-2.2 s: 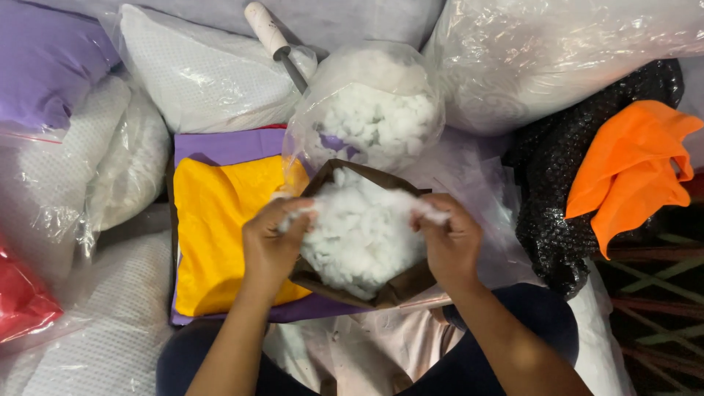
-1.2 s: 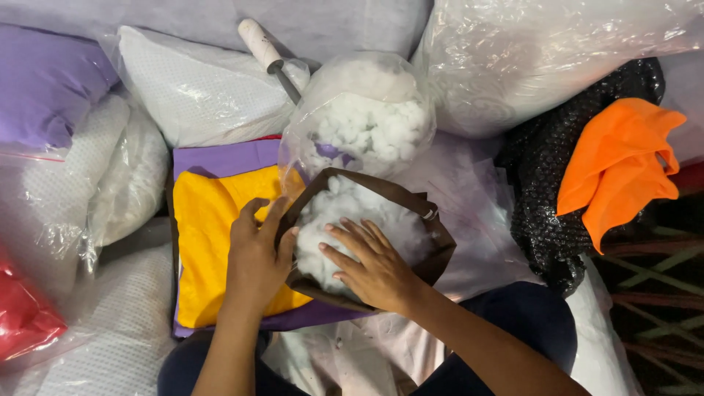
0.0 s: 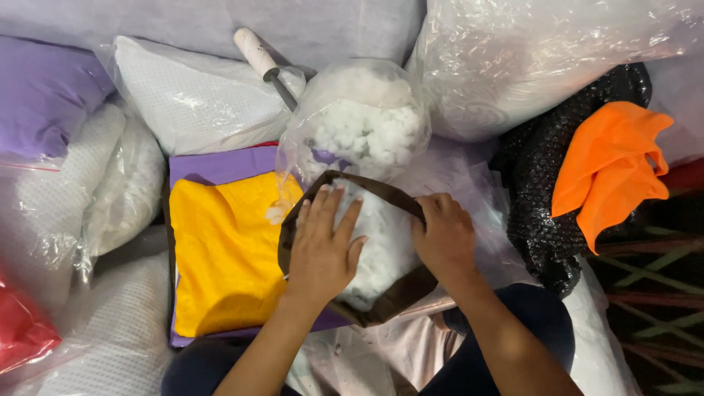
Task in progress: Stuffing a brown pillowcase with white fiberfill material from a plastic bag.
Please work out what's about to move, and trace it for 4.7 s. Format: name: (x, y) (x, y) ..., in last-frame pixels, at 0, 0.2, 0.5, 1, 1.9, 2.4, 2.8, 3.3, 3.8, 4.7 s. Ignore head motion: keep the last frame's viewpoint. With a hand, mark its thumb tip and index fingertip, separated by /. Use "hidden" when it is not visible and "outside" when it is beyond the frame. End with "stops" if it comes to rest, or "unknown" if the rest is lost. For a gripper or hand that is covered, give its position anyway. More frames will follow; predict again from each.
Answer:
white fiberfill clump: (363, 244) (367, 245) (369, 249) (343, 239) (367, 145) (377, 138) (346, 216) (325, 218) stops
left hand: (364, 232)/(360, 197) (376, 242)/(368, 200) (382, 245)/(376, 208) (402, 278)/(411, 247) (358, 259)/(373, 238) (321, 226)/(313, 195) (363, 234)/(347, 199) (310, 221)/(297, 212) (308, 229)/(301, 218) (331, 225)/(314, 217)
right hand: (416, 219)/(418, 204) (415, 207)/(413, 209) (421, 202)/(415, 211) (421, 230)/(431, 212) (390, 157)/(390, 146) (393, 138)/(395, 133) (365, 233)/(359, 216) (450, 193)/(448, 187) (379, 222)/(376, 206) (459, 185)/(462, 179)

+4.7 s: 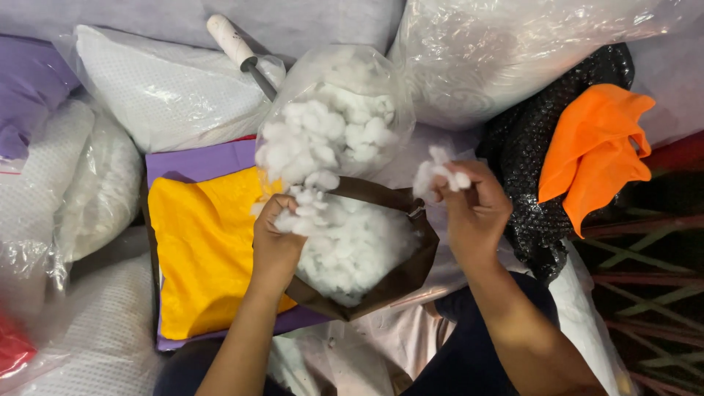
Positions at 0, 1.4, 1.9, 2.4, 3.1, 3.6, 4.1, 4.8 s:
white fiberfill clump: (311, 215) (317, 217) (326, 222) (313, 206) (311, 209) (308, 207) (323, 212) (304, 213)
left hand: (315, 222)/(296, 215) (314, 226)/(307, 209) (323, 239)/(326, 217) (293, 226)/(293, 192) (306, 224)/(297, 190) (300, 212)/(291, 187) (312, 221)/(314, 188) (274, 206)/(280, 180)
right hand: (442, 175)/(446, 169) (381, 229)/(383, 214) (348, 220)/(343, 220) (376, 215)/(373, 213) (335, 230)/(326, 229) (335, 282)/(334, 282) (341, 236)/(348, 205) (347, 238)/(349, 222)

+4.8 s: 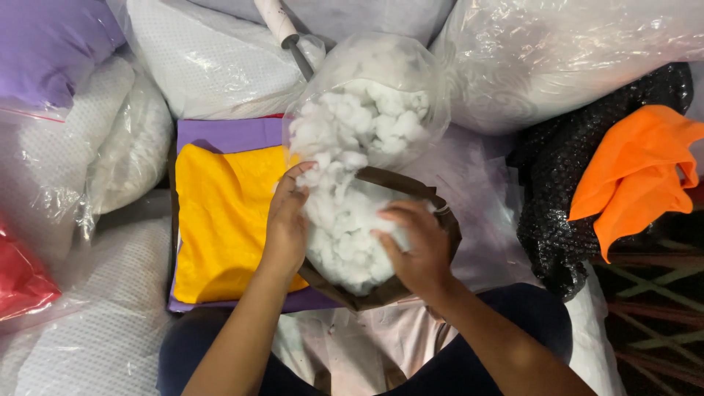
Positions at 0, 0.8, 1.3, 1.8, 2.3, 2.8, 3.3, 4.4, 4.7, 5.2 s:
white fiberfill clump: (336, 198) (353, 195) (339, 191) (334, 186) (342, 183) (360, 198) (336, 222) (355, 213) (345, 223) (353, 227)
left hand: (307, 187)/(316, 162) (349, 204)/(334, 193) (319, 188)/(317, 175) (318, 192)/(314, 182) (304, 187)/(300, 182) (295, 206)/(292, 186) (327, 235)/(329, 220) (310, 211)/(310, 183) (308, 208)/(308, 180) (311, 220)/(323, 188)
right hand: (374, 229)/(379, 213) (379, 215)/(375, 213) (391, 222)/(405, 202) (349, 234)/(359, 214) (420, 208)/(410, 196) (458, 198)/(443, 196) (350, 236)/(346, 231) (389, 204)/(379, 200) (343, 229)/(324, 217) (338, 217)/(334, 202)

